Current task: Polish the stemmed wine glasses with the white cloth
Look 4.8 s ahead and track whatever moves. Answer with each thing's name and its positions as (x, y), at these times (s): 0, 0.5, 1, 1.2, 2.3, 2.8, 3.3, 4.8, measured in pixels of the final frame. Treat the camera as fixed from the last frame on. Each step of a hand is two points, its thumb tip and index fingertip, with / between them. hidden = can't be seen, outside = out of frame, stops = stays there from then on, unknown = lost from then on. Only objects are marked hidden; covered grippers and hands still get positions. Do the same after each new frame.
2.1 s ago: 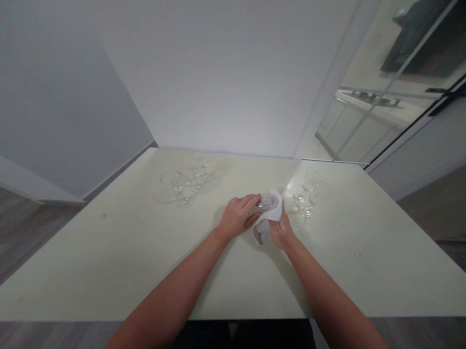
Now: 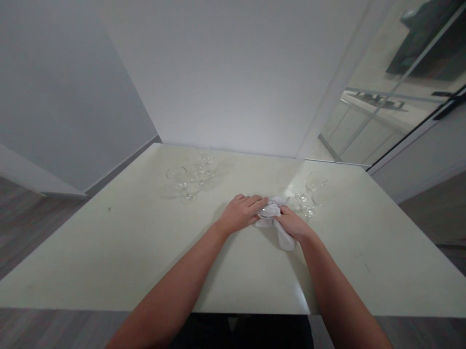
white cloth: (276, 218) (276, 215) (278, 214) (281, 208) hidden (255, 214) (255, 211) hidden
clear stemmed wine glass: (265, 209) (265, 205) (266, 209) (261, 202) (336, 201) (347, 219) (352, 225) (352, 225)
clear stemmed wine glass: (313, 203) (313, 203) (313, 203) (313, 203) (313, 203) (315, 198) (317, 194) (319, 204)
left hand: (260, 214)/(267, 202) (263, 213)/(267, 196) (262, 216)/(267, 199) (260, 209)/(257, 192) (307, 207)/(298, 182) (333, 233)/(319, 209) (318, 202)/(326, 191) (315, 212)/(317, 208)
right hand: (267, 215)/(261, 212) (272, 208)/(266, 204) (274, 214)/(269, 219) (283, 204)/(277, 201) unknown

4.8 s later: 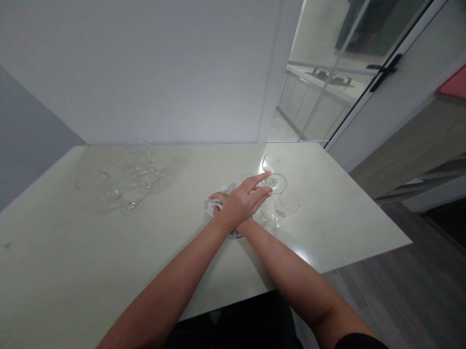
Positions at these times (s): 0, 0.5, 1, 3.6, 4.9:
white cloth: hidden hidden (215, 205) (214, 205) (231, 231)
clear stemmed wine glass: (285, 207) (285, 207) (285, 207) (286, 196) (281, 197)
left hand: (268, 196)/(271, 192) (269, 198)/(272, 195) (271, 182)/(274, 178) (294, 197)/(290, 194) (247, 181)/(243, 170)

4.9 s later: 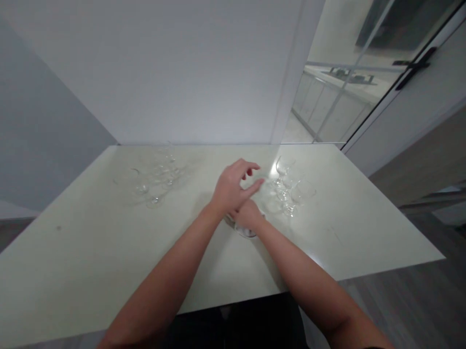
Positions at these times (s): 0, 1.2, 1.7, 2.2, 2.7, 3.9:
white cloth: (243, 230) (236, 194) (237, 205) (245, 208) (224, 219) (227, 209)
clear stemmed wine glass: (138, 185) (136, 185) (219, 204) (216, 200) (217, 202) (218, 203)
left hand: (262, 181)/(258, 170) (165, 180)/(121, 173) (230, 216)/(223, 193) (222, 209)/(217, 191) (223, 208)/(221, 188) (218, 208)/(222, 189)
right hand: (228, 207)/(224, 198) (235, 211)/(235, 210) (241, 196)/(245, 197) (261, 178)/(253, 178) (222, 229)/(218, 211) (221, 216)/(220, 213)

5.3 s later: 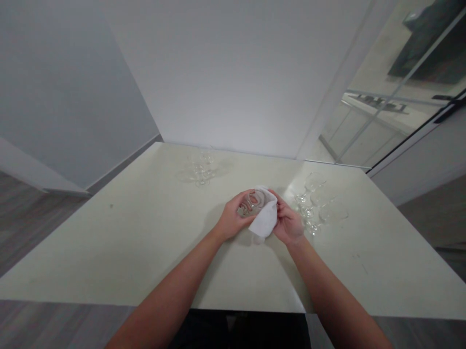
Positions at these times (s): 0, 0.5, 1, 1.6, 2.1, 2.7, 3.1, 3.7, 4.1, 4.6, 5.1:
white cloth: (266, 216) (268, 220) (271, 216) (268, 220) (267, 216) (268, 215) (271, 212) (273, 208) stops
clear stemmed wine glass: (251, 204) (253, 206) (258, 205) (260, 205) (258, 207) (262, 207) (272, 200) (273, 206) (271, 203) stops
left hand: (261, 216)/(255, 193) (263, 220)/(257, 193) (266, 218)/(256, 193) (259, 213)/(259, 195) (262, 215)/(262, 195) (261, 220)/(266, 200) (265, 216)/(268, 207) (263, 219)/(266, 215) (263, 216)/(266, 213) (258, 218)/(266, 209) (262, 217)/(263, 211)
right hand: (276, 212)/(271, 193) (266, 214)/(273, 201) (270, 200)/(262, 199) (265, 207)/(265, 206) (272, 204)/(267, 203) (274, 203)/(276, 198) (274, 200)/(274, 196) unknown

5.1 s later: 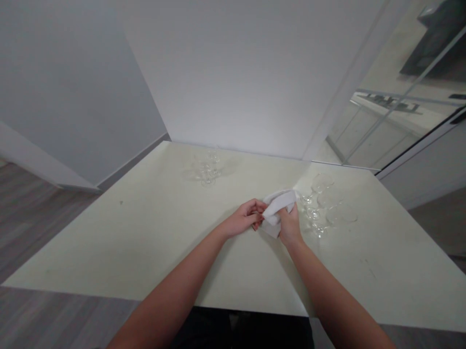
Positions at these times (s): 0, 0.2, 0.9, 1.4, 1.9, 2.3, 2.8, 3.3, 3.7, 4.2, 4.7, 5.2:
white cloth: (277, 207) (273, 210) (262, 218) (260, 223) (265, 210) (263, 230) (265, 211) (272, 213) (272, 209) (258, 218) (248, 225) (258, 223)
clear stemmed wine glass: (274, 204) (275, 199) (257, 201) (248, 199) (249, 198) (255, 203) (255, 200) (264, 205) (261, 204) (245, 191) (266, 174) (296, 181)
left hand: (267, 217)/(268, 211) (265, 211)/(268, 203) (258, 204)/(255, 193) (249, 199)/(252, 190) (253, 196)/(248, 189) (255, 206)/(260, 195) (258, 205)/(257, 192) (265, 216)/(270, 196) (261, 211)/(266, 195) (245, 195)/(247, 182) (273, 179)/(259, 166) (305, 181)/(293, 170)
right hand: (274, 205)/(280, 199) (263, 209)/(265, 201) (252, 220)/(250, 210) (255, 218)/(254, 214) (259, 218)/(256, 209) (261, 215)/(255, 213) (257, 218)/(255, 214) (255, 222)/(264, 200) (261, 217)/(261, 203) (253, 222)/(251, 221) (246, 233)/(247, 232) (247, 229)/(245, 229)

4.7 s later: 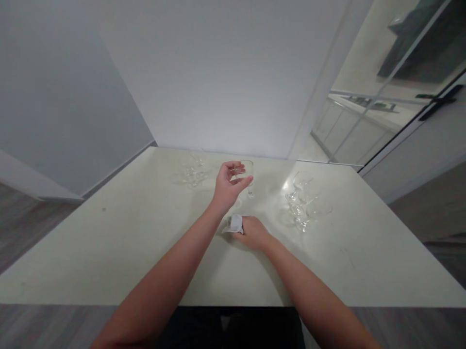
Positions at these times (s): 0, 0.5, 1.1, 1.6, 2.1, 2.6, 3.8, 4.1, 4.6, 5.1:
white cloth: (234, 225) (244, 222) (244, 227) hidden hidden hidden (235, 222) stops
clear stemmed wine glass: (245, 174) (277, 180) (282, 183) (285, 183) stops
left hand: (252, 179)/(240, 167) (286, 180)/(275, 170) (291, 185)/(281, 175) (292, 184)/(282, 174) (293, 185)/(283, 174) (289, 188)/(283, 173) (198, 170)/(170, 158) (197, 178)/(166, 168) (198, 178)/(180, 170) (200, 178)/(189, 171)

